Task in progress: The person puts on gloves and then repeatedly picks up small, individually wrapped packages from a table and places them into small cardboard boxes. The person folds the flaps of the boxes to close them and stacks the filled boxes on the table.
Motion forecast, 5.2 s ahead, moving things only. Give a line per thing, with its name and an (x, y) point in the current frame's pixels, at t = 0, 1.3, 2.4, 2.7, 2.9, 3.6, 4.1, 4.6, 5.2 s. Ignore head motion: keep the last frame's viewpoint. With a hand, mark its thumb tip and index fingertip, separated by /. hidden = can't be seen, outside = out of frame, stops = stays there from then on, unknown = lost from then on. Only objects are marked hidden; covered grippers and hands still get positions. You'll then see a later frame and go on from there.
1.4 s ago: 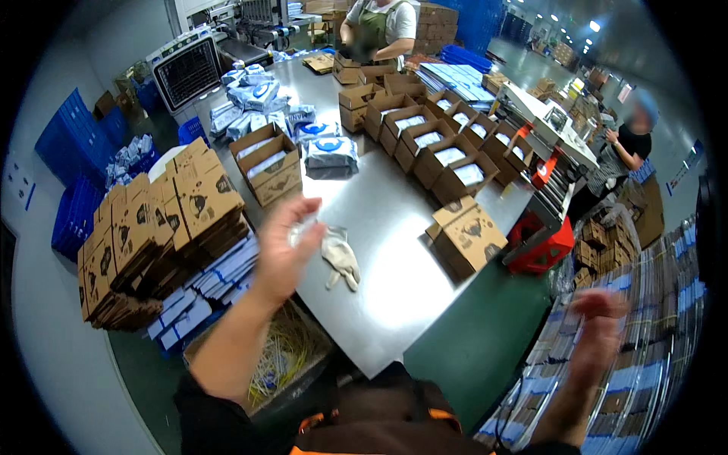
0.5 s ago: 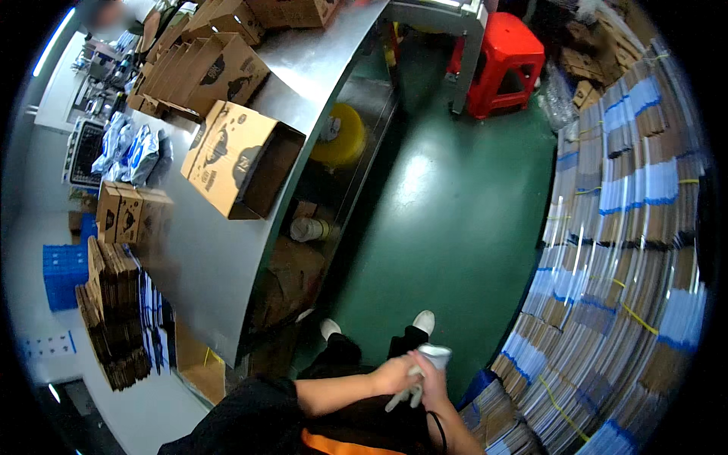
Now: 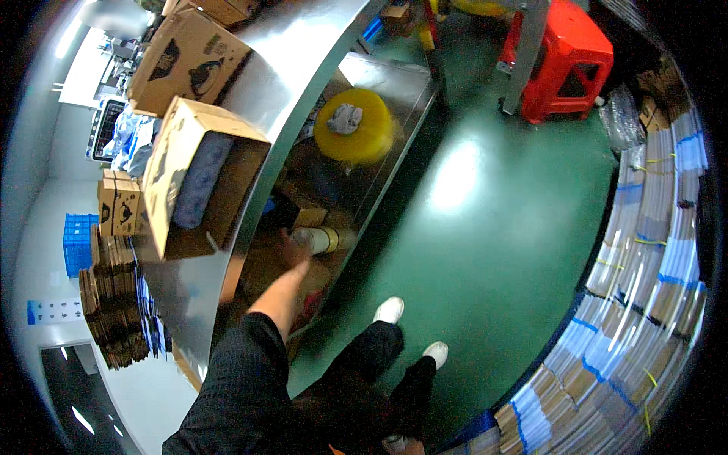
crumpled white cloth: hidden hidden hidden hidden hidden (376, 342) (235, 377) (200, 378) hidden
pale bottle with yellow band: (315, 240) (315, 240) hidden hidden hidden (276, 411) hidden hidden hidden
left hand: (309, 239)/(289, 232) (380, 405)/(389, 402) (337, 259)/(320, 243) (337, 257)/(323, 244) (341, 256)/(330, 243) (283, 420)/(266, 402) outside outside (186, 390)/(185, 390)
right hand: (384, 444)/(398, 438) (417, 410)/(429, 411) (441, 413)/(453, 409) (463, 419)/(471, 420) (449, 420)/(460, 422) (351, 341)/(371, 315) (230, 383)/(231, 362) (201, 384)/(198, 371) (184, 362)/(190, 353)

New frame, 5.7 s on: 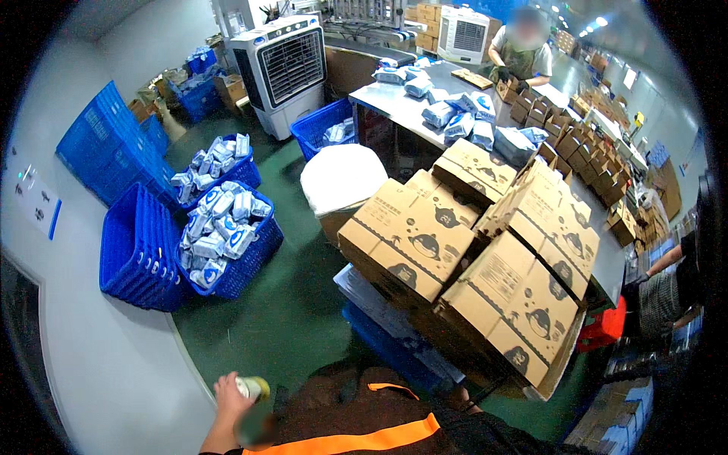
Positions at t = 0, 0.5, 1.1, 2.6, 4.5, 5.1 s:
crumpled white cloth: hidden hidden hidden hidden (243, 290) (253, 330)
white work glove: hidden hidden hidden hidden (247, 272) (255, 313)
pale bottle with yellow band: (253, 389) (274, 229) hidden hidden (344, 251) (344, 251)
brown drum with white padded top: (342, 188) (342, 188) (342, 188) (342, 188) (258, 347) (261, 393)
left hand: (253, 399)/(236, 375) (276, 229)/(280, 215) (342, 119)/(347, 116) (382, 244)/(388, 250) (277, 323)/(284, 321) (286, 371)/(292, 366)
right hand: (440, 394)/(449, 390) (387, 376)/(399, 381) (313, 327)/(324, 336) (283, 198)/(284, 201) (242, 294)/(246, 294) (251, 344)/(253, 338)

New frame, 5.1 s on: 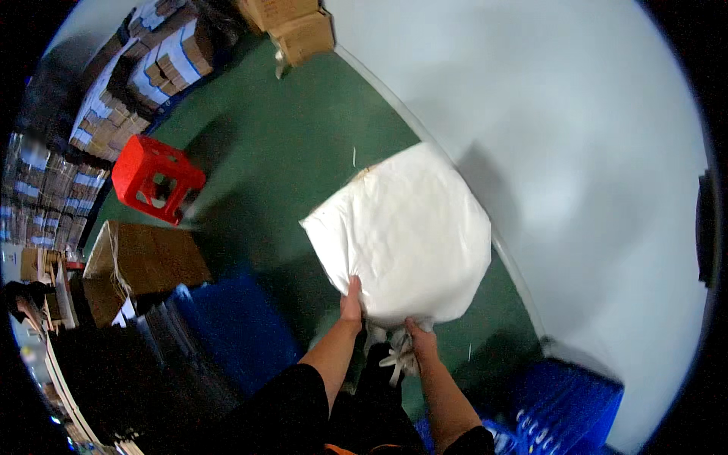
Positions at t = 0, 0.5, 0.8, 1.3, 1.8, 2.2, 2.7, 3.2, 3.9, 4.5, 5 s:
crumpled white cloth: (407, 334) (409, 305) (374, 253) (332, 194) (408, 382) outside outside outside hidden outside outside
white work glove: (398, 361) (402, 333) (385, 287) (357, 231) (389, 406) outside outside outside hidden outside hidden
brown drum with white padded top: (400, 237) (408, 215) (376, 184) (354, 137) (377, 122) (377, 122) hidden hidden hidden hidden hidden
red plastic stool: (156, 177) (156, 177) (156, 177) (136, 187) (171, 212) (408, 363) outside outside hidden hidden hidden
left hand: (358, 274)/(361, 278) (337, 261)/(349, 270) (180, 260)/(198, 263) (144, 235)/(153, 234) (193, 271)/(197, 269) (330, 331)/(321, 284) (471, 444)/(475, 428) outside unknown
right hand: (409, 317)/(414, 320) (414, 282)/(407, 289) (399, 234)/(387, 248) (354, 184)/(361, 197) (387, 382)/(404, 378) outside outside outside unknown

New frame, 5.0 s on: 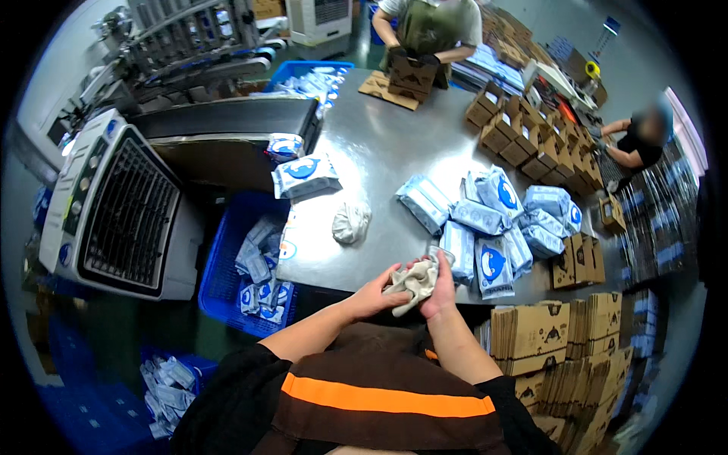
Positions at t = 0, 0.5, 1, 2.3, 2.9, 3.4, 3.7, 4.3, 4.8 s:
white work glove: (416, 279) (386, 245) (392, 249) (375, 222) (394, 242) (411, 252) (423, 232) (428, 243) hidden
white work glove: (407, 292) (365, 265) (325, 265) stops
left hand: (400, 286)/(394, 261) (354, 243)/(359, 247) (370, 254)/(371, 252) (361, 228)/(371, 229) (384, 249)/(380, 239) (404, 250)/(404, 249) (420, 277)/(422, 273) (434, 307)/(435, 303) (368, 220)/(365, 227)
right hand: (443, 250)/(425, 257) (424, 238)/(426, 244) (394, 260)/(400, 253) (350, 261)/(353, 255) (389, 255)/(388, 243) (402, 250)/(390, 252) (441, 215)/(419, 205) (454, 212)/(417, 196) (456, 232)/(422, 214)

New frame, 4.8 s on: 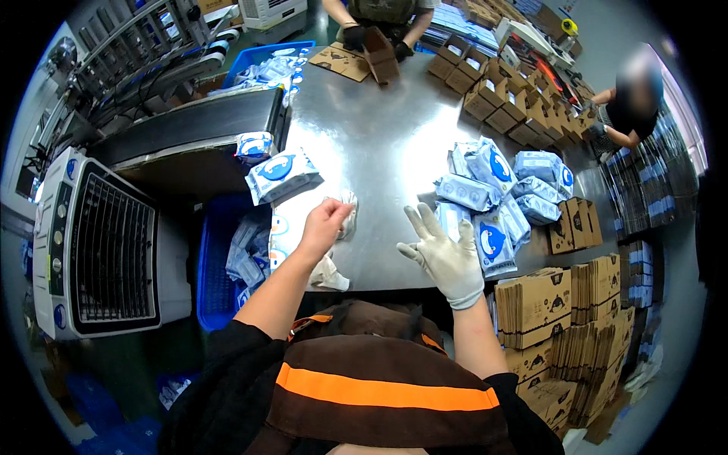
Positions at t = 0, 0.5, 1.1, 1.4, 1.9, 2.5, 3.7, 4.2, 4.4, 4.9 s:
crumpled white cloth: (347, 214) (337, 214) (158, 162) (37, 260) (40, 284) stops
left hand: (362, 214)/(360, 221) (348, 223)/(338, 221) (135, 187)/(129, 180) (40, 251)/(36, 253) (325, 255)/(314, 242) (361, 240)/(359, 239) (519, 348)/(538, 340) unknown
right hand: (461, 219)/(423, 204) (441, 249)/(419, 233) (411, 259)/(387, 255) (374, 262)/(357, 250) (314, 223)/(321, 192) (340, 216)/(331, 191) (628, 251)/(633, 237) (577, 276)/(584, 200) (505, 280)/(508, 220) (499, 230)/(492, 202)

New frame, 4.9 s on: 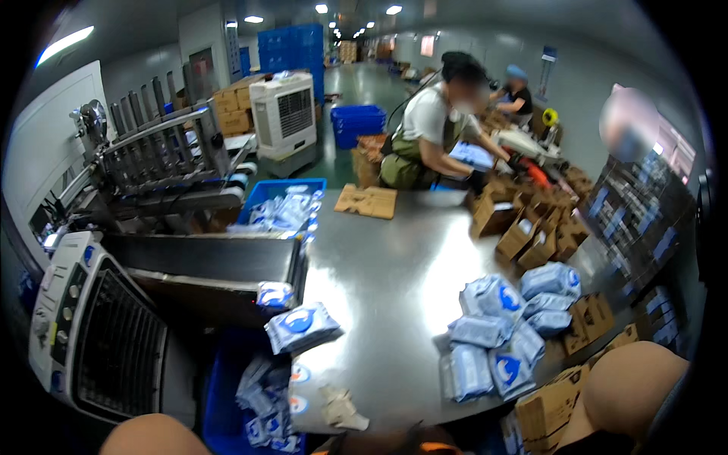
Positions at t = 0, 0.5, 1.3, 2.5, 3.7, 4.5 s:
white work glove: (341, 408) (361, 411) (360, 394) (365, 428) (464, 399) (465, 372)
right hand: (540, 360)/(532, 339) (404, 400)/(402, 397) (361, 393)/(358, 386) (361, 409)/(366, 409) (420, 416)/(413, 401) (442, 431)/(443, 431)

